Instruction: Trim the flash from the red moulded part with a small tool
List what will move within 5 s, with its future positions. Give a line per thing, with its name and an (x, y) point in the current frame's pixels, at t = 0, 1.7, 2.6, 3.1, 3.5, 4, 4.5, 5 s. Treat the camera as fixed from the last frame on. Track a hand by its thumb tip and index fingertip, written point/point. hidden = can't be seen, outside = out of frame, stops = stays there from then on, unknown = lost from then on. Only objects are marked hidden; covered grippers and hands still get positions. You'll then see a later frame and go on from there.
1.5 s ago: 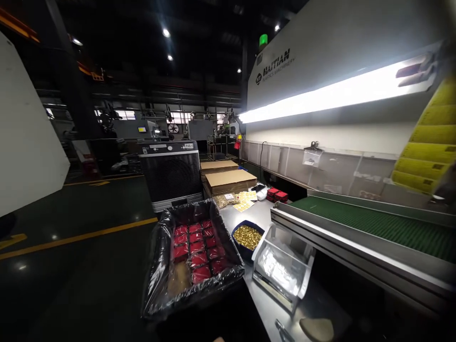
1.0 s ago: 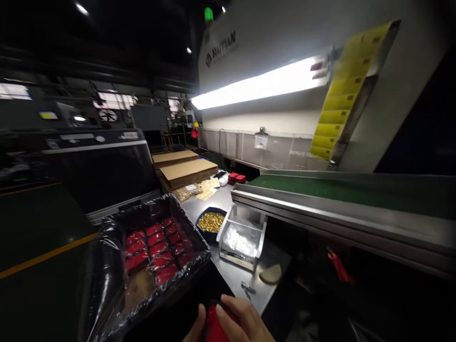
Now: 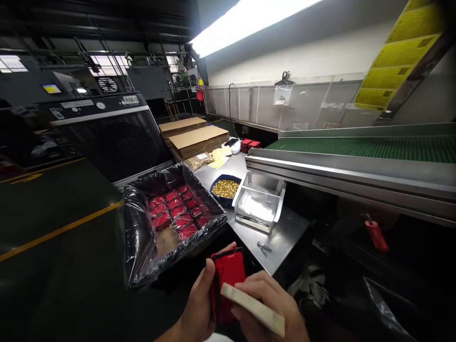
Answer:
red and black moulded housing: (228, 281) (239, 292) (259, 306) (264, 300) (259, 309) (258, 301) (244, 299) (231, 281)
beige half-round pad: (253, 309) (283, 233) stops
left hand: (208, 255)/(228, 244) (218, 254)/(247, 254) outside/(275, 277) (244, 313)/(254, 258) (238, 255)/(245, 267) (238, 260)/(246, 259) (213, 246)/(253, 252) (218, 255)/(232, 242)
right hand: (237, 306)/(234, 290) (284, 233)/(289, 234) (290, 274)/(270, 270) (261, 328)/(280, 267) (259, 332)/(282, 270) (260, 329)/(275, 272) (273, 279)/(242, 282) (267, 248)/(266, 246)

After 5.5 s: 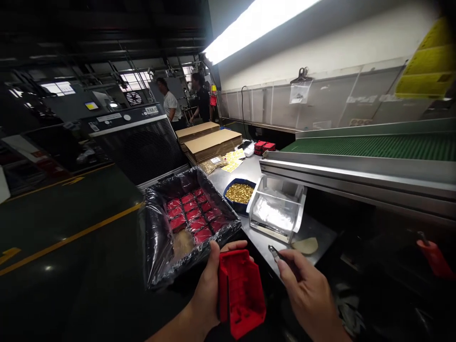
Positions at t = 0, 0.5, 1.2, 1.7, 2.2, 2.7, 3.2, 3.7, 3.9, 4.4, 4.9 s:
red and black moulded housing: (242, 292) (236, 303) (239, 306) (241, 272) (232, 310) (239, 322) (241, 328) (242, 327) (241, 323) (240, 321) (252, 310)
metal nail clipper: (275, 255) (238, 271) (243, 275) (242, 276) (241, 277) (243, 285) (244, 287) (249, 289) (243, 295) (241, 291) (273, 298)
left hand: (215, 240)/(243, 244) (219, 244)/(247, 254) (225, 247)/(253, 261) (222, 251)/(256, 270) (228, 253)/(253, 268) (228, 254)/(254, 270) (232, 257)/(261, 276) (235, 257)/(261, 278) (233, 257)/(256, 273) (231, 257)/(254, 270) (228, 259)/(254, 274)
right hand: (280, 261)/(277, 256) (248, 283)/(242, 281) (252, 289)/(245, 287) unknown

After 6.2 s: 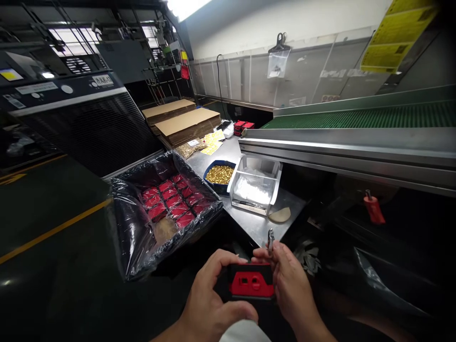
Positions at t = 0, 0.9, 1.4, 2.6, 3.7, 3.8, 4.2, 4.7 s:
red and black moulded housing: (252, 282) (267, 309) (245, 298) (211, 270) (203, 310) (203, 313) (201, 316) (202, 300)
metal nail clipper: (271, 241) (283, 236) (273, 227) (260, 230) stops
left hand: (262, 312)/(244, 268) (248, 278)/(257, 269) (228, 286)/(256, 267) (213, 303)/(209, 236) unknown
right hand: (273, 241)/(265, 248) (288, 240)/(281, 247) (270, 233)/(274, 228) (224, 253)/(221, 243) (229, 198)/(234, 205) (233, 195)/(239, 201) (246, 196)/(254, 196) (249, 193)/(255, 195)

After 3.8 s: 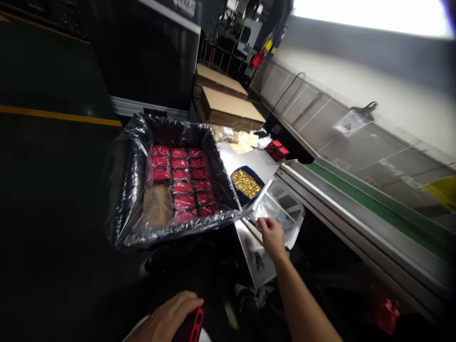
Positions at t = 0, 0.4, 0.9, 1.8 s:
red and black moulded housing: (192, 326) (190, 330) (194, 309) (194, 309)
left hand: outside/(204, 295) outside/(205, 298) (194, 338)/(211, 285) (212, 294)/(212, 292)
right hand: (260, 214)/(260, 221) (260, 216)/(266, 220) (264, 215)/(269, 221) (268, 212)/(274, 219)

